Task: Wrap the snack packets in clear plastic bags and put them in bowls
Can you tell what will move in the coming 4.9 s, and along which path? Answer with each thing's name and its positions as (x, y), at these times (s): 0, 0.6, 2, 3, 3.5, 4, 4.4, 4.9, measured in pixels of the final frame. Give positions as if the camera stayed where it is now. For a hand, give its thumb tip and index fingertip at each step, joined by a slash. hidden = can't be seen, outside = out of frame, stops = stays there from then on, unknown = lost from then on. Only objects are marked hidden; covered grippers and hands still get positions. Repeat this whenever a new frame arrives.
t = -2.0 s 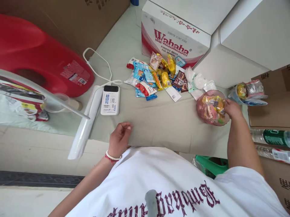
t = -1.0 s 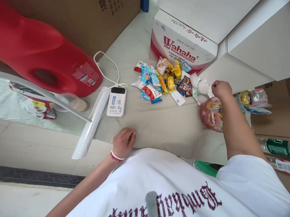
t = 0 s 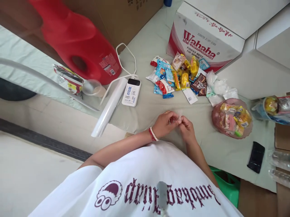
clear plastic bag: (179, 117) (172, 120) (165, 116) (171, 126) (171, 124) (169, 119) (165, 118) (173, 118)
left hand: (181, 121)/(177, 120) (167, 116)/(164, 121) (154, 112)/(151, 116) (169, 119)/(171, 117) (164, 121)/(161, 122) (155, 109)/(151, 111) (157, 107)/(151, 104) (172, 121)/(168, 123)
right hand: (176, 122)/(178, 125) (180, 119)/(179, 122) (179, 123)/(179, 124) (186, 120)/(185, 117) (180, 118)/(181, 118) (200, 124)/(201, 122) (175, 116)/(174, 117) (180, 116)/(180, 116)

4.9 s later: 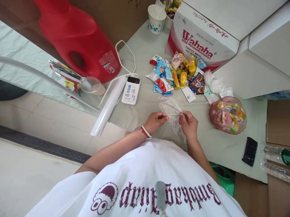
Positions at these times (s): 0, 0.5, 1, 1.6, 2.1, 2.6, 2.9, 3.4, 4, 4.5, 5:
clear plastic bag: (173, 116) (168, 110) (164, 118) (168, 117) (165, 120) (173, 121) (171, 122) (171, 122) (171, 122) (171, 122) (166, 113)
brown snack packet: (197, 84) (197, 84) (197, 84) (197, 84) (197, 84) (197, 84) (198, 82) (200, 81) (170, 111) (166, 119) (166, 119)
left hand: (172, 118)/(168, 121) (172, 120)/(171, 122) (160, 108)/(157, 109) (148, 104)/(147, 104) (144, 113)/(139, 109) (157, 115)/(158, 112) (155, 118)/(153, 122) (154, 117)/(156, 110) (153, 124)/(153, 108) (145, 123)/(153, 119) (148, 113)/(146, 118)
right hand: (180, 113)/(179, 114) (172, 123)/(172, 121) (175, 118)/(173, 121) (191, 116)/(193, 118) (182, 118)/(182, 119) (191, 114)/(192, 115) (196, 86)/(198, 91) (197, 88)/(204, 85) (174, 119)/(172, 109) (175, 143)/(172, 136) (183, 119)/(183, 124)

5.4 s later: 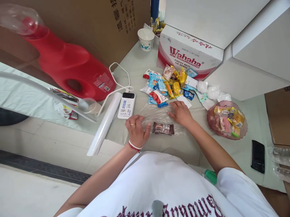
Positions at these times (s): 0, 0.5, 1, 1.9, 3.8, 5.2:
clear plastic bag: (160, 121) (159, 128) (170, 130) (158, 134) (228, 110) (228, 110)
brown snack packet: (163, 128) (161, 128) (170, 129) (161, 129) (228, 110) (228, 110)
clear plastic bag: hidden hidden hidden hidden (223, 97) (172, 123)
left hand: (149, 122)/(145, 117) (148, 125)/(148, 118) (167, 133)/(169, 133) (159, 128)/(158, 119) (147, 134)/(145, 135) (171, 124)/(169, 126)
right hand: (169, 113)/(171, 104) (172, 137)/(162, 135) (176, 136)/(167, 131) (158, 138)/(159, 128) (216, 87)/(217, 89) (176, 122)/(176, 121)

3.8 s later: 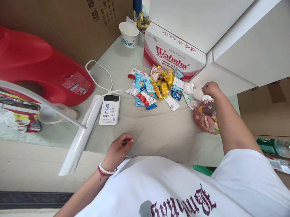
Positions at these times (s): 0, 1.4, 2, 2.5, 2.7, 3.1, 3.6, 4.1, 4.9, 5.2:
clear plastic bag: (206, 97) (161, 126) (158, 125) (150, 127) (150, 130) (152, 130) (151, 137) (157, 133) (151, 143) (147, 145)
left hand: (135, 140)/(133, 141) (161, 127)/(159, 129) (153, 127)/(151, 129) (139, 121)/(142, 124) (148, 126)/(147, 126) (130, 119)/(127, 122) (141, 123)/(139, 126) (141, 131)/(133, 131) (138, 129)/(137, 134) (140, 130)/(140, 135)
right hand: (200, 88)/(201, 89) (166, 125)/(166, 123) (169, 129)/(170, 121) (162, 134)/(160, 130) (162, 132)/(161, 130) (177, 133)/(177, 133) (175, 136)/(172, 134) (160, 133)/(160, 135) (167, 136)/(166, 136) (154, 144)/(153, 135)

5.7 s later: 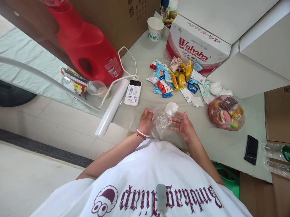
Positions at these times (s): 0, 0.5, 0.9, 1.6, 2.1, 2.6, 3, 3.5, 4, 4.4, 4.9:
clear plastic bag: (160, 124) (162, 121) (163, 122) (161, 121) (162, 125) (165, 132) (168, 130) (165, 124) (164, 123) stops
left hand: (153, 109)/(151, 115) (157, 119)/(156, 117) (157, 128)/(162, 130) (164, 129)/(163, 131) (164, 129)/(163, 132) (156, 128)/(152, 129) (158, 131)/(154, 130) (163, 121)/(160, 121) (160, 115)/(159, 121) (161, 119)/(154, 127) (151, 115)/(150, 105)
right hand: (180, 112)/(175, 114) (171, 120)/(174, 119) (168, 131)/(172, 125) (166, 130)/(170, 128) (166, 129)/(171, 127) (176, 134)/(177, 131) (179, 130)/(174, 125) (169, 122)/(165, 122) (174, 127)/(175, 121) (168, 116)/(168, 118) (174, 112)/(174, 115)

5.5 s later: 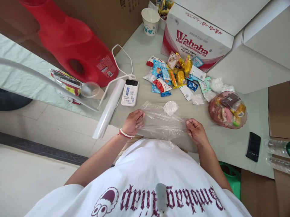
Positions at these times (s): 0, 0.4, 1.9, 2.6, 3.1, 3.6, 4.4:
clear plastic bag: (163, 124) (165, 119) (168, 117) (168, 117) (168, 117) (168, 117) (167, 111)
yellow snack packet: (181, 78) (181, 78) (181, 78) (184, 80) (165, 117) stops
left hand: (144, 110)/(144, 116) (146, 110)/(141, 106) (156, 112)/(160, 111) (150, 129)/(158, 111) (146, 127)/(155, 113) (146, 126)/(147, 126) (151, 108)/(141, 97)
right hand: (186, 122)/(187, 126) (177, 104)/(178, 98) (178, 139)/(173, 134) (184, 85)/(187, 80) (172, 121)/(167, 111) (183, 129)/(179, 129) (168, 102)/(167, 99)

